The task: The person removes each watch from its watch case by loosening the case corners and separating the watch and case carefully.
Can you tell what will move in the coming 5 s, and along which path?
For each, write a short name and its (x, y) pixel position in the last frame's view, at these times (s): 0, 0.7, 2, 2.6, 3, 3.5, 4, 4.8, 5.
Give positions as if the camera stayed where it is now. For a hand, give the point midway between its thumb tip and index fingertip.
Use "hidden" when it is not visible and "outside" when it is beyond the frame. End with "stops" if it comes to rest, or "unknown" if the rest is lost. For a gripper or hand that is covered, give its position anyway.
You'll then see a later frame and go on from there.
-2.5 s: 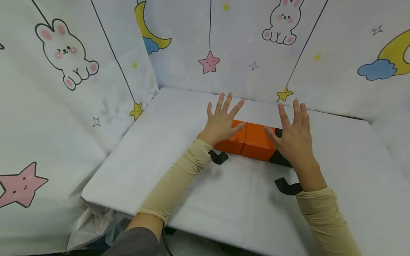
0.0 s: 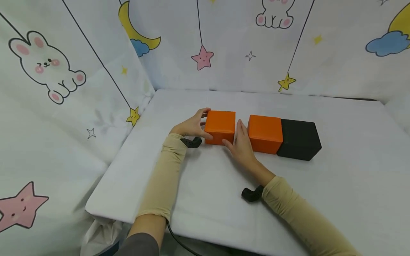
left hand: (212, 122) (216, 121) (217, 116) (217, 114) (218, 112) stops

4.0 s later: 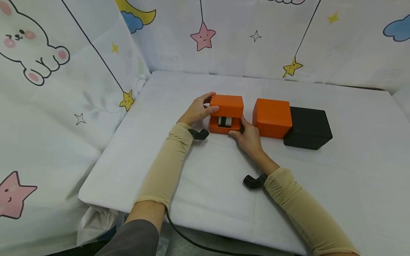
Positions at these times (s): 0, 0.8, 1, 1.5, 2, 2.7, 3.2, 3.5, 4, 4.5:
black wristwatch: (224, 122) (223, 120) (223, 119) (223, 117) (222, 115) (223, 113) (223, 112) (224, 112) (225, 111) (227, 111)
left hand: (219, 99) (219, 97) (219, 97) (219, 95) (219, 94) (219, 93) stops

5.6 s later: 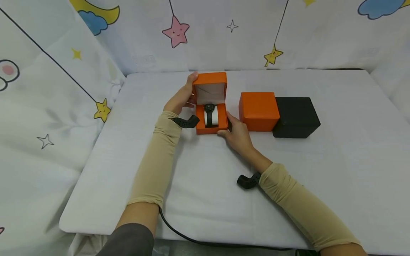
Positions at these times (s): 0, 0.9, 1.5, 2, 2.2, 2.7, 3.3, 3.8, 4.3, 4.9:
left hand: (198, 83) (197, 81) (191, 79) (203, 65) (227, 100) (217, 109) (210, 118) stops

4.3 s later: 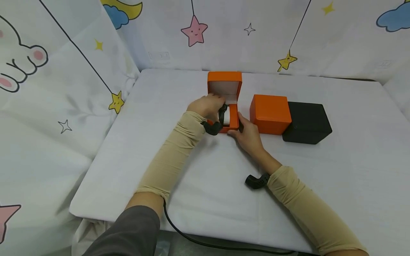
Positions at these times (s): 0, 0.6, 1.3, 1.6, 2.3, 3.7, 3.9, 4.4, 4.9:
orange watch box: (227, 103) (225, 103) (228, 103) (231, 102) (247, 102) (245, 111) stops
black wristwatch: (222, 112) (223, 111) (224, 111) (224, 111) (228, 110) (240, 99) (246, 94) (263, 100) (268, 99)
white watch cushion: (227, 116) (227, 115) (228, 115) (228, 114) (231, 113) (244, 103) (249, 99) (261, 106) (267, 106)
left hand: (222, 116) (224, 115) (225, 114) (223, 115) (227, 113) (242, 99) (247, 99) (261, 102) (264, 99)

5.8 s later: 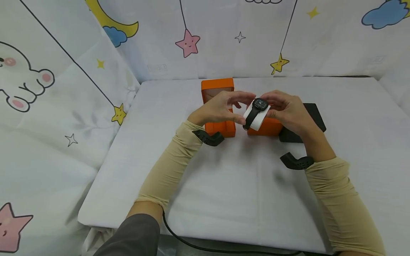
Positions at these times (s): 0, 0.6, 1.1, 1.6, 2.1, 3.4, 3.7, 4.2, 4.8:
black wristwatch: (258, 108) (260, 113) (261, 113) (262, 117) (260, 115) (256, 85) (256, 86) (254, 84) (258, 93)
white watch cushion: (257, 114) (257, 119) (257, 118) (258, 121) (256, 120) (253, 90) (255, 91) (251, 90) (252, 99)
left hand: (253, 109) (255, 113) (256, 113) (256, 116) (254, 115) (249, 88) (250, 90) stops
right hand: (263, 107) (265, 110) (266, 110) (268, 115) (269, 113) (256, 96) (257, 96) (256, 95) (270, 91)

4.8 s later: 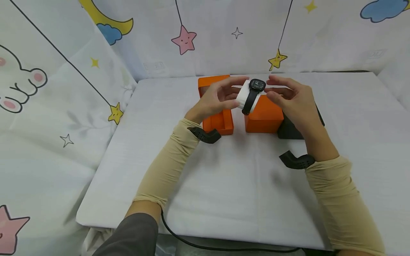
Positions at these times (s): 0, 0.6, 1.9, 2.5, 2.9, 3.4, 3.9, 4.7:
black wristwatch: (255, 90) (262, 103) (260, 104) (258, 76) (256, 78) (254, 86) (262, 99) (263, 103)
white watch cushion: (249, 96) (255, 107) (250, 107) (251, 83) (248, 84) (246, 91) (251, 102) (253, 107)
left hand: (245, 90) (254, 100) (250, 100) (246, 82) (246, 83) (245, 85) (250, 95) (253, 105)
right hand: (267, 88) (265, 100) (265, 101) (258, 89) (256, 92) (265, 86) (265, 93) (265, 96)

